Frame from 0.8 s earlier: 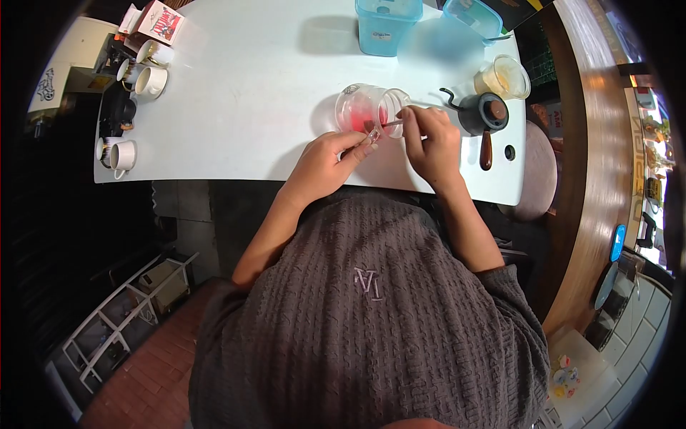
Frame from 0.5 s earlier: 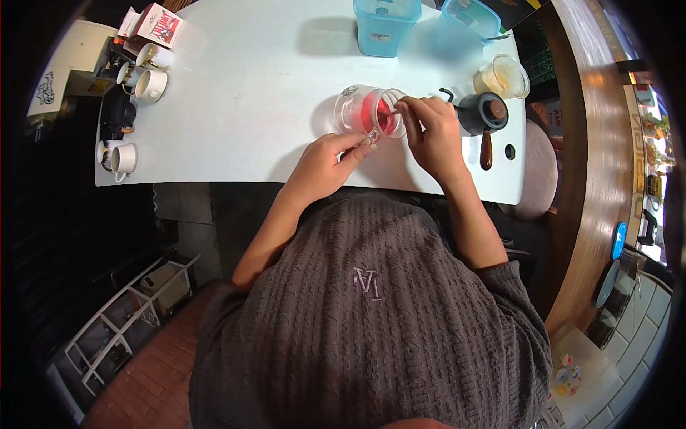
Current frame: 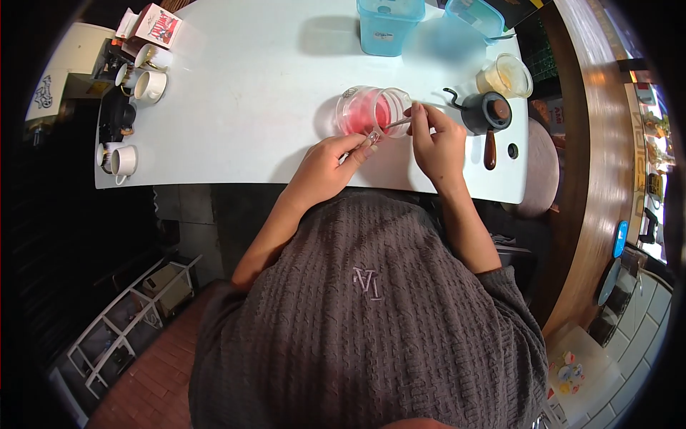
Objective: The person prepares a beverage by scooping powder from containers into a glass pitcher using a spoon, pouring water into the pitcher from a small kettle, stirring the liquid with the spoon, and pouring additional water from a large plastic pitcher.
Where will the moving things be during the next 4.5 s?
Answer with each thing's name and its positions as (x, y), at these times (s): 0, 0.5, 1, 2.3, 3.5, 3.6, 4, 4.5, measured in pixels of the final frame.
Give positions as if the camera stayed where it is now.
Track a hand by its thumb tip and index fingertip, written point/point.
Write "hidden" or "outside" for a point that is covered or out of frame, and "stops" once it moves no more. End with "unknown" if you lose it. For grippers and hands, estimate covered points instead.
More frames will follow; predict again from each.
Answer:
glass pitcher with handle: (371, 113) (362, 108) (379, 110) (314, 103) (441, 296) (429, 310) (324, 320) (215, 299)
metal spoon: (396, 123) (410, 123) (423, 135) (439, 136) stops
large translucent plastic pitcher with floral print: (582, 371) (582, 371) (582, 371) (582, 371) (572, 401) (574, 390) (560, 421) outside
left hand: (372, 150)/(367, 144) (342, 137)/(344, 148) (350, 137)/(349, 151) (284, 133)/(288, 145) (399, 306)/(391, 311) (389, 321)/(382, 326) (290, 333)/(294, 337) (192, 306)/(201, 313)
right hand: (417, 110)/(411, 111) (423, 170)/(428, 157) (442, 185)/(448, 174) (443, 165)/(447, 166) (560, 428)/(555, 426) (565, 420)/(564, 407) outside/(564, 421) outside

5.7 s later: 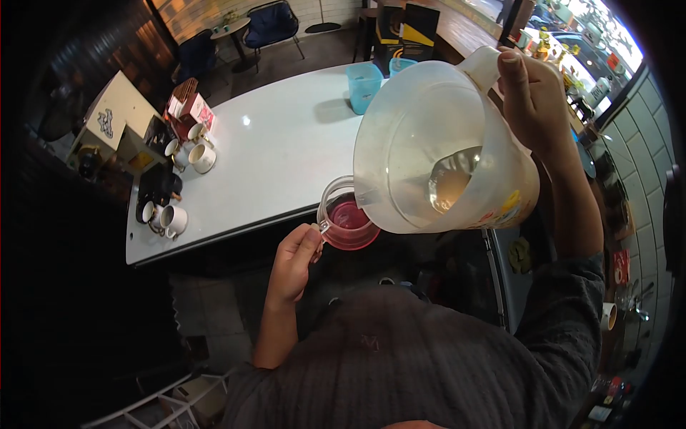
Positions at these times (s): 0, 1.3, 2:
glass pitcher with handle: (347, 214) (310, 241) (303, 237)
large translucent plastic pitcher with floral print: (445, 150) (377, 149) (365, 142)
left hand: (313, 228)/(316, 249) (279, 258)/(286, 278) (276, 253)/(282, 275)
right hand: (503, 54)/(502, 76) (378, 14)/(417, 47) (349, 19)/(388, 40)

